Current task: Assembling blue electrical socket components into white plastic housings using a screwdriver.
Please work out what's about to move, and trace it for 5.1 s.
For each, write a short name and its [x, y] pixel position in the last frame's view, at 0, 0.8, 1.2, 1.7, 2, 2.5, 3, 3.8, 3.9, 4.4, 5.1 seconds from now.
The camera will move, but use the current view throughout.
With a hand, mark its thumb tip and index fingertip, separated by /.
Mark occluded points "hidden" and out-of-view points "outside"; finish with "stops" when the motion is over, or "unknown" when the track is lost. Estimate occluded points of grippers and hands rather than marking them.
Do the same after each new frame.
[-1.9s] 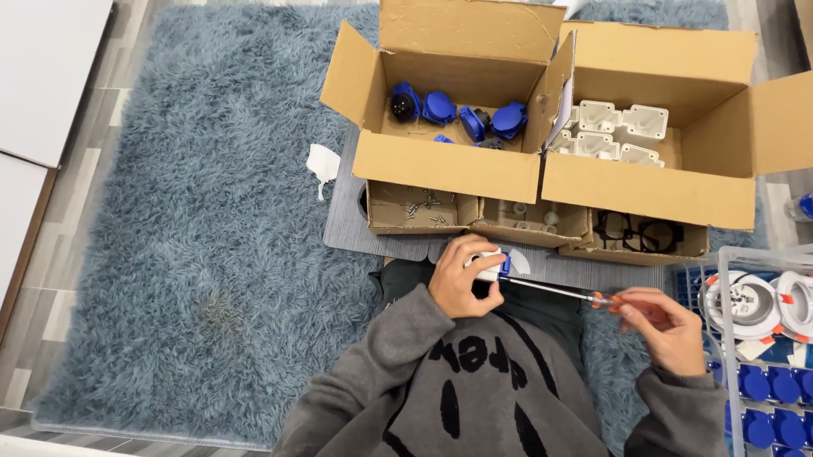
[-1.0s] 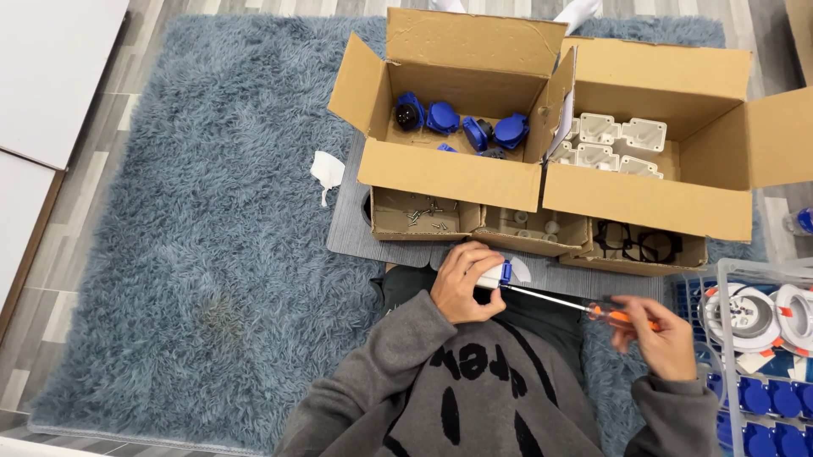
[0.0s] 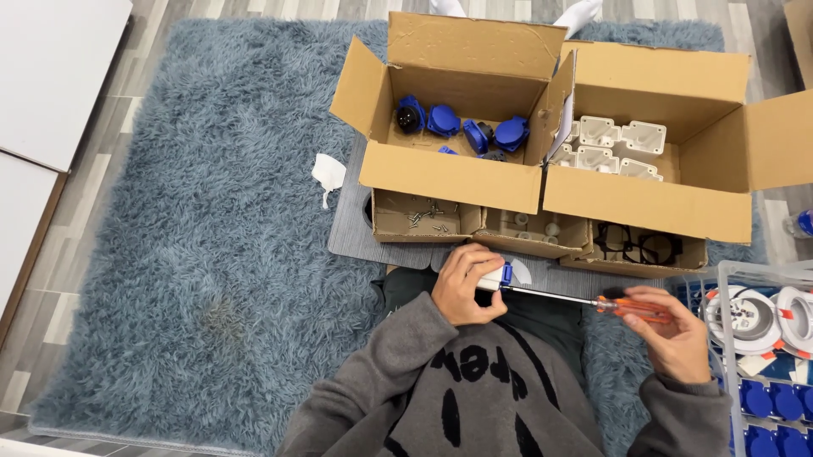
orange-handled screwdriver: [591, 302] [591, 306] [592, 305] [591, 304] [593, 303] [599, 305] [604, 306] [607, 299] [609, 303] [602, 302] [591, 307]
left hand: [497, 290]/[500, 259] [498, 289]/[503, 260] [498, 288]/[502, 260] [497, 288]/[502, 260] [497, 287]/[500, 260] [503, 285]/[502, 259] [501, 283]/[519, 270] [498, 285]/[500, 271] [503, 294]/[508, 263] [500, 291]/[505, 252] [501, 289]/[510, 266]
right hand: [629, 323]/[635, 300] [633, 307]/[626, 305] [640, 303]/[627, 297] [637, 303]/[625, 302] [634, 318]/[636, 307] [643, 318]/[639, 303] [651, 320]/[648, 306] [659, 322]/[651, 300] [671, 318]/[655, 304] [669, 316]/[658, 307] [658, 318]/[652, 312]

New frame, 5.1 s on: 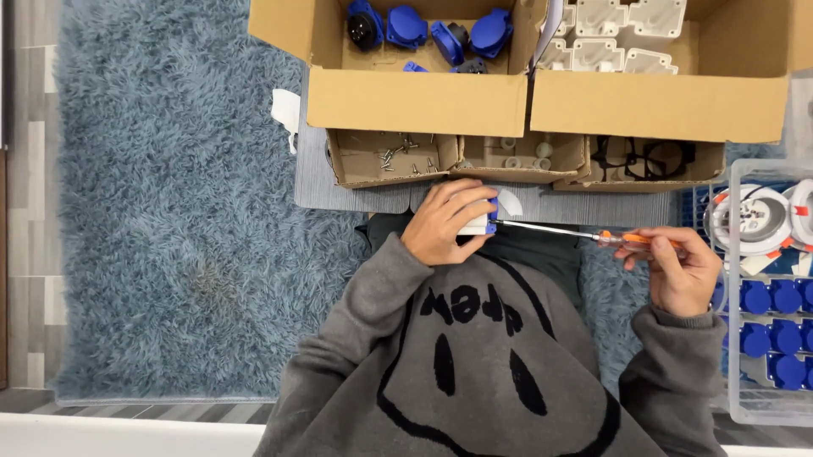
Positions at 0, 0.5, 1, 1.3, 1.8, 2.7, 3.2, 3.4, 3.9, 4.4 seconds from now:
left hand: [488, 230]/[495, 205] [489, 227]/[493, 211] [486, 231]/[491, 217] stops
right hand: [659, 242]/[653, 236] [647, 233]/[633, 235] [631, 254]/[634, 220] [633, 243]/[630, 231] [634, 237]/[624, 234] [625, 257]/[636, 225] [631, 254]/[644, 226] [644, 227]/[624, 220] [627, 256]/[628, 229] [623, 263]/[633, 234]

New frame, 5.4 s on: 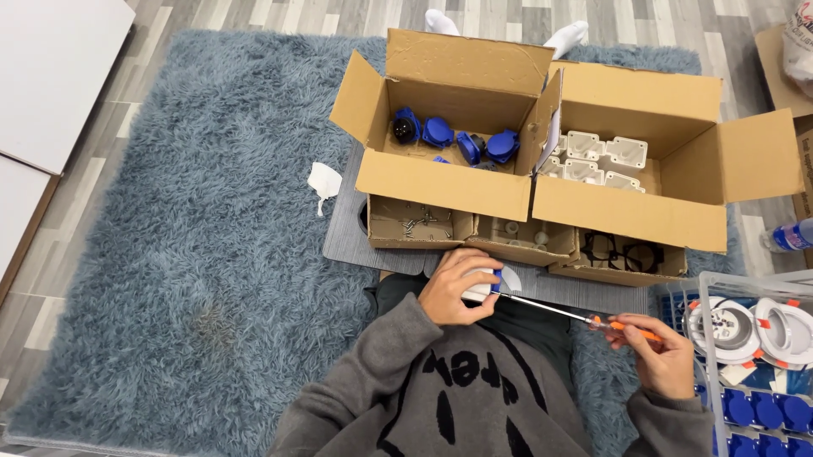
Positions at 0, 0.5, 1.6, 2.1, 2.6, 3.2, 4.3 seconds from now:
blue socket in white housing: [481, 284] [484, 276] [487, 278] [494, 274] [494, 268] [495, 274] [499, 273]
orange-handled screwdriver: [584, 319] [594, 318] [597, 300] [600, 307] [597, 313] [589, 314] [583, 311]
left hand: [492, 295]/[496, 282] [504, 296]/[512, 286] [503, 299]/[497, 251] [496, 290]/[503, 257] [500, 288]/[506, 274] [501, 285]/[507, 270] [496, 289]/[514, 277]
right hand: [627, 332]/[621, 319] [641, 332]/[635, 322] [646, 331]/[643, 311] [658, 325]/[654, 313] [655, 329]/[654, 318] [642, 323]/[640, 317] [620, 337]/[627, 320]

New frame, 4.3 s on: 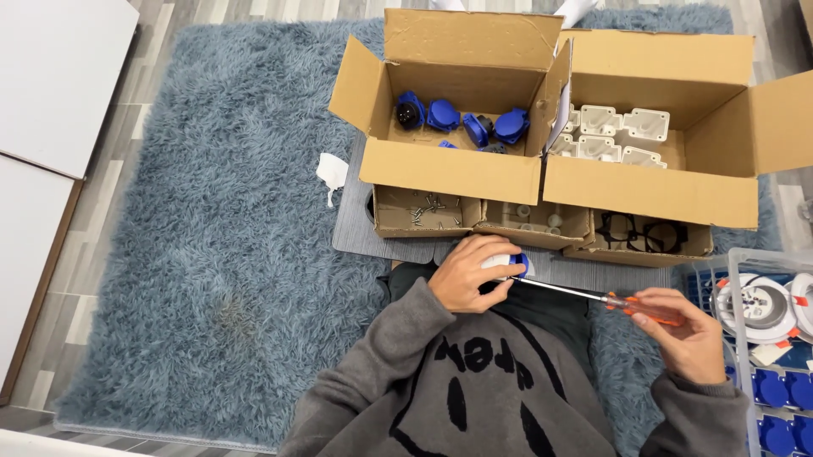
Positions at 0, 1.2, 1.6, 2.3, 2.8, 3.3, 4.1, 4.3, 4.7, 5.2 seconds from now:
orange-handled screwdriver: [598, 298] [596, 298] [598, 303] [597, 297] [598, 298] [599, 300] [611, 304] [615, 306] [616, 304] [616, 290]
left hand: [504, 282]/[521, 269] [502, 283]/[521, 270] [502, 282]/[521, 270] [501, 283]/[521, 270] [500, 282]/[520, 269] [502, 282]/[519, 269] [510, 280]/[516, 266] [511, 281]/[521, 273] [458, 237]/[458, 234] [504, 292]/[504, 253]
right hand: [638, 324]/[645, 306] [636, 321]/[635, 299] [641, 321]/[646, 307] [635, 323]/[641, 302] [640, 317]/[643, 304] [644, 307]/[638, 298] [658, 320]/[653, 306] stops

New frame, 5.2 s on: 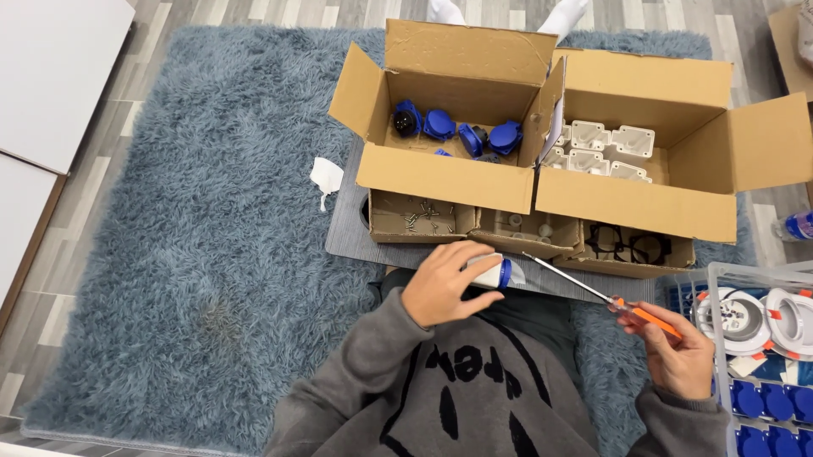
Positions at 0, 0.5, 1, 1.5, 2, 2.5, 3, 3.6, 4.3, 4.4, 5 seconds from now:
orange-handled screwdriver: [605, 297] [604, 305] [594, 310] stops
left hand: [497, 294]/[498, 256] [489, 290]/[505, 253] [491, 278]/[504, 269] [505, 283]/[506, 266] [505, 282]/[508, 266] [503, 285]/[508, 271] [502, 286]/[508, 273] [500, 285]/[507, 273] [495, 285]/[506, 274] stops
right hand: [647, 327]/[644, 305] [660, 323]/[656, 311] [652, 324]/[649, 316] [650, 323]/[649, 315] [649, 320]/[643, 311] [642, 319]/[632, 313] [644, 308]/[624, 312] [633, 315]/[626, 306] [622, 325]/[620, 312] [621, 331]/[626, 311] [622, 332]/[630, 314]

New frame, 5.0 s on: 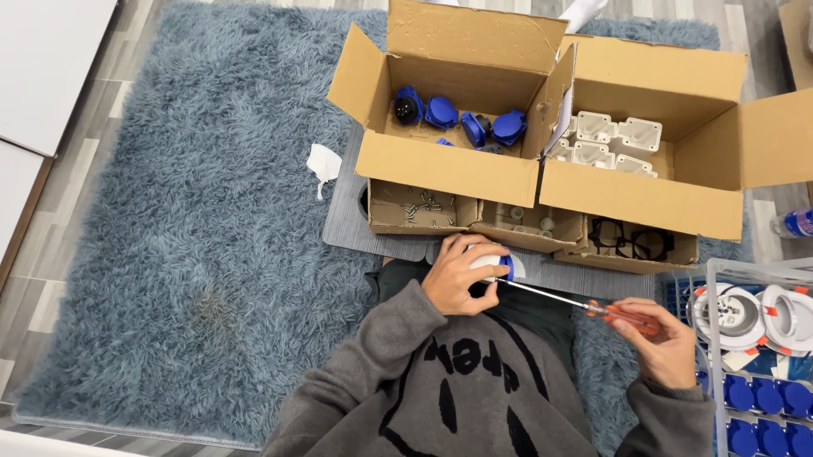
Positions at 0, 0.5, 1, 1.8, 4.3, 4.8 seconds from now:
orange-handled screwdriver: [584, 306] [580, 304] [582, 306] [589, 307] [527, 334] [527, 334]
left hand: [490, 285]/[505, 273] [489, 285]/[503, 273] [490, 283]/[502, 272] [499, 283]/[503, 272] [481, 289]/[507, 265] [477, 294]/[502, 255]
right hand: [618, 329]/[627, 311] [618, 323]/[622, 309] [615, 318]/[617, 304] [633, 320]/[628, 310] unknown

